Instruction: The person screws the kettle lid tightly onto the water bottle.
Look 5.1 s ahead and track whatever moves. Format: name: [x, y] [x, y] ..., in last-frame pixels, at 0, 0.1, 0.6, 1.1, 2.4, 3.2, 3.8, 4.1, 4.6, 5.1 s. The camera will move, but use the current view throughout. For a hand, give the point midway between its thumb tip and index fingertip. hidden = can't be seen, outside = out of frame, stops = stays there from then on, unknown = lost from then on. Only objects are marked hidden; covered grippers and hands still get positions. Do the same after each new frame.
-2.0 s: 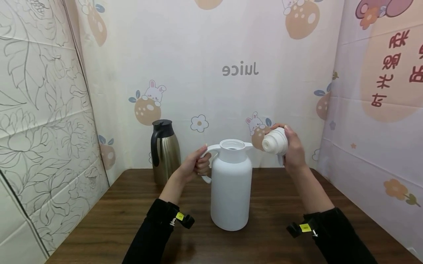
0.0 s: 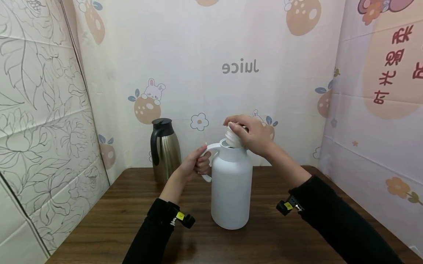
white screw-on kettle lid: [235, 135] [233, 135] [231, 137] [231, 138] [230, 140] [228, 139] [226, 138] [227, 138] [227, 137] [231, 137]
right hand: [234, 125] [232, 126] [227, 131] [224, 136] [222, 140] [226, 142] [230, 142] [231, 141] [229, 142] [226, 128]

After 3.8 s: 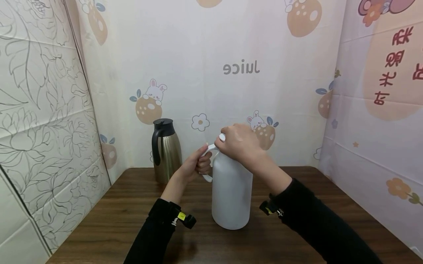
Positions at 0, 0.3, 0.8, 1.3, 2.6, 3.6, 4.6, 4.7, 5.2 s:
right hand: [231, 142] [232, 141] [229, 142] [227, 128] [225, 142] [226, 142] [223, 135] [223, 133] [224, 138]

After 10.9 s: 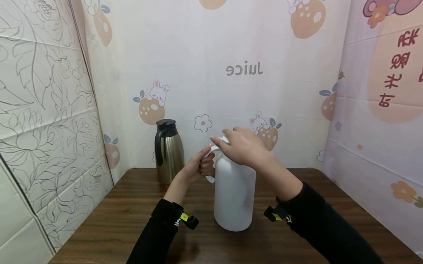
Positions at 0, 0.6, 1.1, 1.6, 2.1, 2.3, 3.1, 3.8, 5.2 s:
right hand: [225, 135] [225, 139] [228, 145] [227, 143] [228, 140] [228, 139] [224, 140] [226, 142] [224, 138]

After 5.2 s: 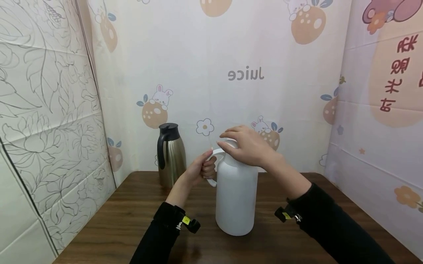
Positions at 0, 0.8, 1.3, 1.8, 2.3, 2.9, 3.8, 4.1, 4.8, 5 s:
right hand: [226, 142] [228, 146] [229, 144] [232, 148] [228, 144] [227, 147] [228, 145] [231, 147] [227, 142] [225, 143]

